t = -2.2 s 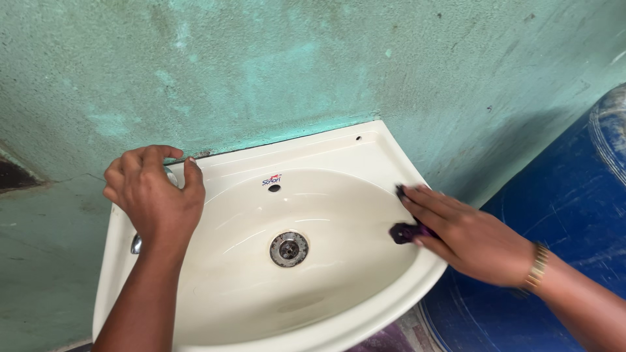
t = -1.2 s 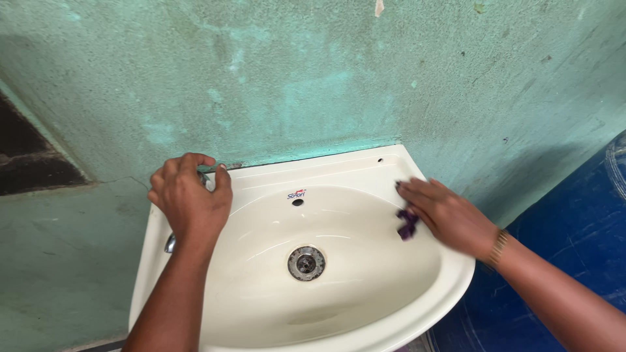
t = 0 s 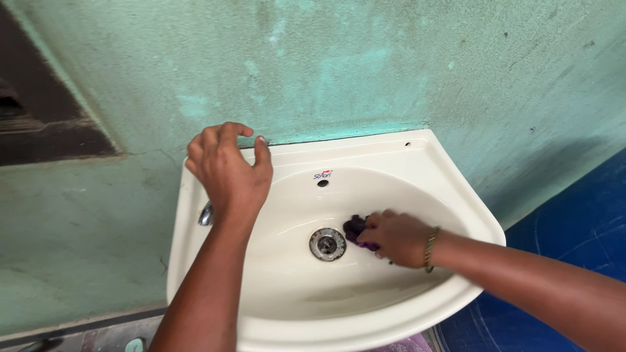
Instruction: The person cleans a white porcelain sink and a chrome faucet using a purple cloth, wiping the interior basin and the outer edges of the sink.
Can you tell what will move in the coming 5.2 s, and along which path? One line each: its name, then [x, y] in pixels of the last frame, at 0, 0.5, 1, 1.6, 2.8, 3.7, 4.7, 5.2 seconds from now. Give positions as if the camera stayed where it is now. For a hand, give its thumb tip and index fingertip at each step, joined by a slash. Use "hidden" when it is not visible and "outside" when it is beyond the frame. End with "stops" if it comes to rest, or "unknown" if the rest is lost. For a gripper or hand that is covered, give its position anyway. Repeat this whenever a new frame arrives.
purple cloth: [358, 231] [307, 231] [323, 257] [417, 136] [432, 128] [381, 173] [383, 181] [429, 206]
left hand: [259, 144]/[248, 136] [264, 144]/[254, 136] [261, 145]/[253, 138] [254, 148]/[244, 140] [253, 147]/[244, 139] [242, 136]/[232, 132] [241, 141]/[231, 136] [240, 141]/[229, 136]
right hand: [378, 258]/[359, 243] [315, 240]/[306, 231] [330, 273]/[310, 267] [425, 143]/[413, 133] [445, 135]/[443, 117] [388, 182]/[380, 157] [405, 168]/[380, 155] [460, 193]/[464, 187]

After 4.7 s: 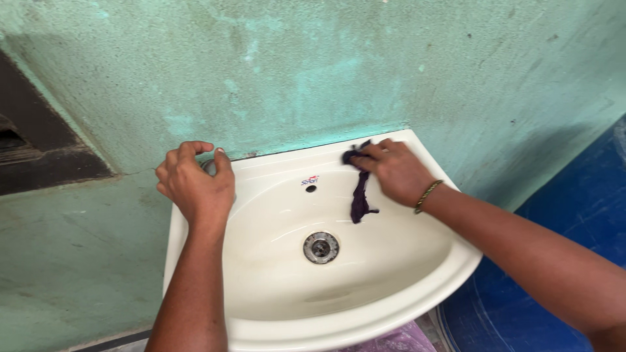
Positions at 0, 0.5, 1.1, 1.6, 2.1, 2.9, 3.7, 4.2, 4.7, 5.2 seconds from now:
purple cloth: [360, 184] [405, 205] [397, 161] [356, 160] [389, 156] [247, 186] [400, 169] [394, 157] [348, 148] [243, 183]
left hand: [219, 157]/[209, 153] [218, 157]/[208, 153] [220, 158]/[211, 154] [222, 157]/[212, 153] [219, 160]/[210, 155] [208, 153]/[199, 149] [213, 155]/[203, 151] [217, 152]/[206, 149] [195, 141]/[187, 140] [195, 146]/[186, 146]
right hand: [380, 170]/[356, 159] [432, 190]/[437, 184] [394, 169]/[404, 138] [373, 188]/[357, 163] [393, 174]/[385, 158] [263, 213]/[244, 184] [414, 174]/[400, 163] [406, 162]/[398, 149] [359, 160]/[350, 146] [250, 193]/[240, 183]

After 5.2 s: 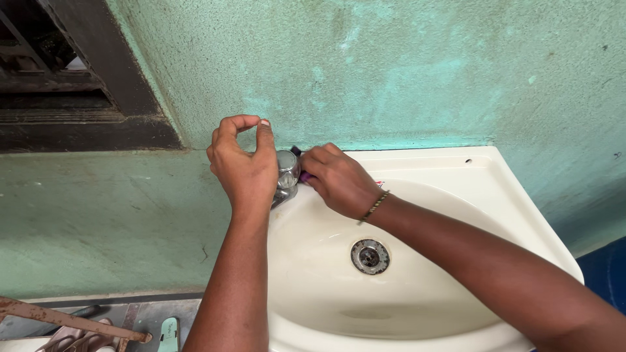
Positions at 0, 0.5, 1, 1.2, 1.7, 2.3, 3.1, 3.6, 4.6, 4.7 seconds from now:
purple cloth: [303, 171] [373, 192] [370, 186] [359, 195] [369, 188] [286, 236] [397, 282] [300, 244] [433, 209] [464, 265]
left hand: [266, 127]/[257, 125] [278, 130]/[269, 128] [354, 197]/[351, 168] [375, 222]/[355, 173] [352, 196]/[363, 172] [302, 260]/[297, 255] [377, 291]/[409, 274] [328, 266]/[332, 262] [430, 213]/[438, 204] [452, 260]/[468, 255]
right hand: [308, 183]/[300, 171] [389, 202]/[378, 198] [370, 193]/[370, 179] [360, 187]/[366, 181] [382, 156]/[387, 163] [383, 156]/[395, 168] [382, 159]/[393, 171] [382, 157]/[395, 169] [392, 151]/[408, 166] [390, 153]/[407, 166]

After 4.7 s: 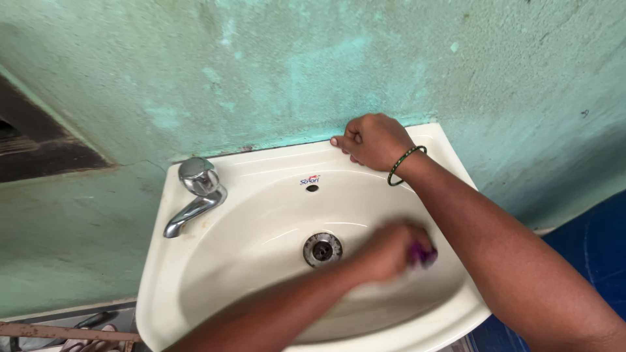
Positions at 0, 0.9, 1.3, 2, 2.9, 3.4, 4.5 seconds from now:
purple cloth: [421, 254] [306, 220] [313, 187] [296, 197] [306, 223] [304, 226] [301, 220]
left hand: [408, 250]/[424, 244] [299, 224]/[286, 193] [326, 216]/[304, 167] [298, 215]/[297, 217] [301, 235]/[295, 240] [307, 237]/[301, 243] [293, 223]/[299, 236]
right hand: [331, 143]/[353, 154] [299, 172]/[276, 203] [300, 161]/[301, 173] [279, 201]/[279, 190] [311, 236]/[308, 229] [306, 237]/[314, 236] [300, 235]/[297, 219]

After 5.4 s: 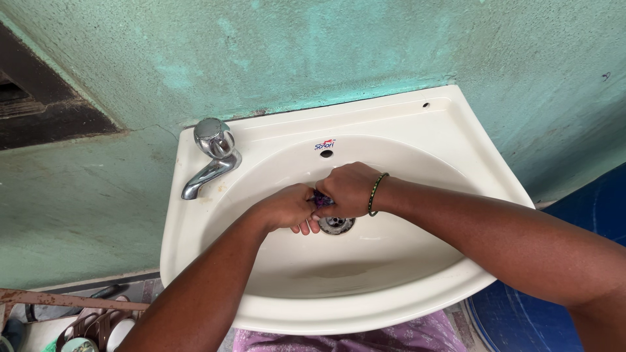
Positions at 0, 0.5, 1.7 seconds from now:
left hand: [314, 205]/[319, 216] [312, 216]/[316, 220] [312, 214]/[311, 201]
right hand: [322, 218]/[336, 202] [338, 207]/[326, 206] [324, 208]/[320, 193]

